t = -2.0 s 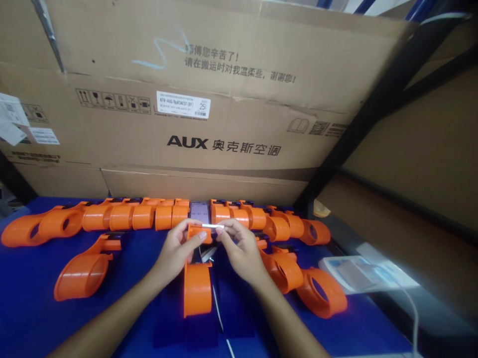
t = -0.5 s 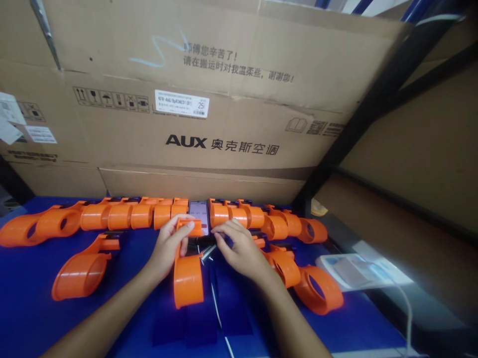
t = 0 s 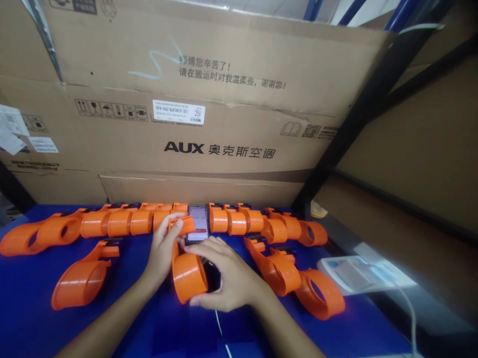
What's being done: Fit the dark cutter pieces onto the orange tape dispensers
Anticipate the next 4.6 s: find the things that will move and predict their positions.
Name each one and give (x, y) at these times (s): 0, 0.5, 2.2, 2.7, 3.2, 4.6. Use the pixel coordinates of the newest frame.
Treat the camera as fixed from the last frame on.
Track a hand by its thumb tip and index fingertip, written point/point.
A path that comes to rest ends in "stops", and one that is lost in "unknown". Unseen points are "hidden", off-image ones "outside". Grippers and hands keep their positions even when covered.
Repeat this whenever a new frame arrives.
orange tape dispenser: (188, 268) (196, 264) hidden (116, 276) stops
orange tape dispenser: (84, 277) (84, 277) hidden (214, 294) (205, 273) (201, 279)
dark blue plastic cutter cover: (114, 242) (114, 242) hidden (215, 236) (218, 229) (209, 233)
black roller: (111, 251) (111, 251) hidden (207, 230) (210, 222) (201, 226)
left hand: (182, 219)/(183, 212) (194, 288)/(200, 245) unknown
right hand: (191, 310)/(187, 247) (204, 305)/(201, 237) (220, 240)/(209, 229) (211, 237)/(209, 221) (213, 231)/(214, 215) (215, 246)/(216, 255)

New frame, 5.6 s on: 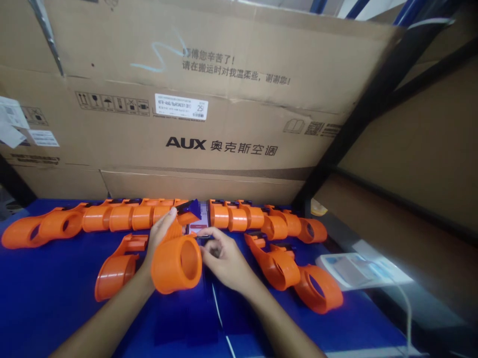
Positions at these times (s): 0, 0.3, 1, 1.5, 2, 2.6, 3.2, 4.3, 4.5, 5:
orange tape dispenser: (186, 263) (181, 259) (184, 262) (197, 280) (200, 284) (197, 282) (194, 282) (198, 280) (200, 287) (198, 285)
dark blue plastic cutter cover: (195, 212) (190, 207) (196, 211) (211, 233) (211, 236) (208, 234) (207, 233) (207, 234) (211, 237) (209, 238)
black roller: (185, 208) (179, 204) (185, 207) (202, 225) (199, 229) stops
right hand: (198, 247)/(197, 239) (189, 265)/(185, 255) (191, 264)/(186, 268) (211, 237)/(212, 213) (213, 240)/(211, 214) (211, 240)/(209, 213) (215, 243)/(208, 214) (212, 244)/(206, 217) stops

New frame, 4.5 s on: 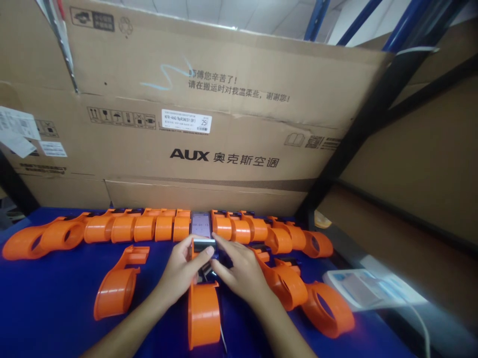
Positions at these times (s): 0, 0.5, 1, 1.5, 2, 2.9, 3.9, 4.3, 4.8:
orange tape dispenser: (203, 304) (201, 303) (192, 303) (193, 294) (193, 296) (199, 300) (199, 303) (201, 306) (204, 311)
silver metal cutter blade: hidden hidden (200, 237) (193, 232) (193, 233) (198, 237) (199, 239) (202, 241) (208, 246)
dark blue plastic cutter cover: (214, 251) (212, 251) (226, 249) (226, 246) hidden hidden hidden hidden hidden
black roller: (203, 246) (200, 244) (200, 243) (194, 237) (194, 238) (210, 244) hidden hidden hidden
left hand: (211, 245)/(210, 245) (206, 242)/(207, 244) (202, 240)/(203, 244) (197, 235)/(195, 240) (198, 237)/(196, 242) (202, 240)/(203, 243) (202, 243)/(203, 242) (207, 245)/(208, 245) (212, 251)/(208, 248)
right hand: (215, 255)/(212, 231) (215, 258)/(211, 231) (223, 248)/(212, 240) (225, 245)/(223, 249) (225, 272)/(213, 269) (220, 250)/(213, 237) (213, 261)/(211, 261) (222, 244)/(216, 240) (215, 246)/(211, 246)

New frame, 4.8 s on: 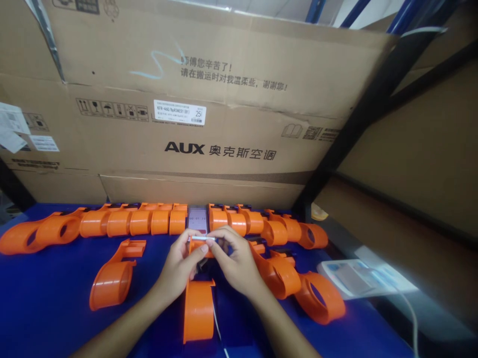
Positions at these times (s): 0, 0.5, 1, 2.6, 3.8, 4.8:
orange tape dispenser: (199, 300) (197, 294) (180, 282) (192, 268) (91, 291) (80, 289)
silver metal cutter blade: (203, 239) (209, 233) (237, 216) hidden hidden hidden
left hand: (207, 243)/(204, 241) (202, 238)/(199, 234) (182, 224)/(185, 227) (181, 221)/(185, 216) (113, 305)/(140, 265) (119, 227)/(128, 204)
right hand: (209, 239)/(206, 239) (215, 232)/(213, 231) (242, 218)/(239, 218) (194, 306)/(193, 244) (235, 261)/(216, 227) (237, 246)/(214, 233)

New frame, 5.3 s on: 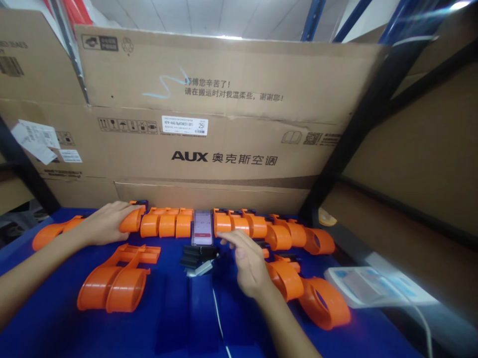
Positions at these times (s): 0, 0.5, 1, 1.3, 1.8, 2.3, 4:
orange tape dispenser: (131, 219) (135, 211) (208, 270) (210, 269) (202, 284) (202, 282) (178, 265)
dark blue plastic cutter cover: (142, 206) (158, 188) (217, 227) (222, 225) (213, 237) (211, 238) (193, 220)
black roller: hidden (150, 178) (209, 220) (213, 218) (204, 231) (203, 231) (184, 219)
left hand: (126, 228)/(144, 206) (136, 228)/(153, 195) (204, 295)/(229, 262) (203, 233)/(200, 208) (200, 236)/(200, 223) (201, 236)/(201, 224) (180, 221)/(186, 233)
right hand: (238, 247)/(218, 236) (224, 244)/(215, 235) (217, 237)/(217, 226) (219, 235)/(218, 230) (213, 252)/(214, 256) (215, 251)/(218, 259) (207, 263)/(204, 265)

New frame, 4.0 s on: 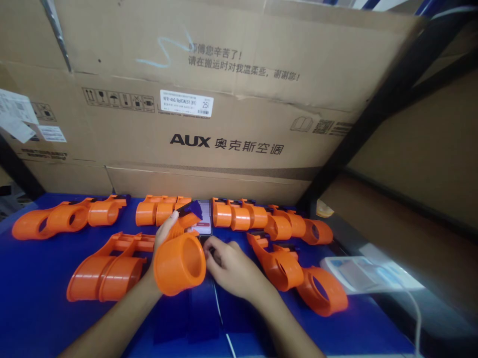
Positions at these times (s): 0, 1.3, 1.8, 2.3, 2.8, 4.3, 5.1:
orange tape dispenser: (180, 258) (204, 287) (198, 280) (201, 283) (200, 283) (196, 286) (200, 287)
dark blue plastic cutter cover: (194, 210) (213, 236) (209, 234) (209, 235) (210, 235) (224, 246) hidden
black roller: (184, 208) (203, 230) (197, 227) (198, 229) (198, 229) (199, 231) (203, 234)
left hand: (180, 210)/(186, 223) (213, 234)/(209, 227) (206, 226)/(204, 228) (208, 227)/(206, 229) (205, 227)/(205, 229) (203, 228)/(202, 227) (208, 230)/(207, 229)
right hand: (208, 254)/(204, 255) (215, 242)/(210, 216) (217, 244)/(209, 216) (217, 246)/(210, 217) (217, 246)/(210, 220) (230, 247)/(224, 246) (223, 236)/(216, 221)

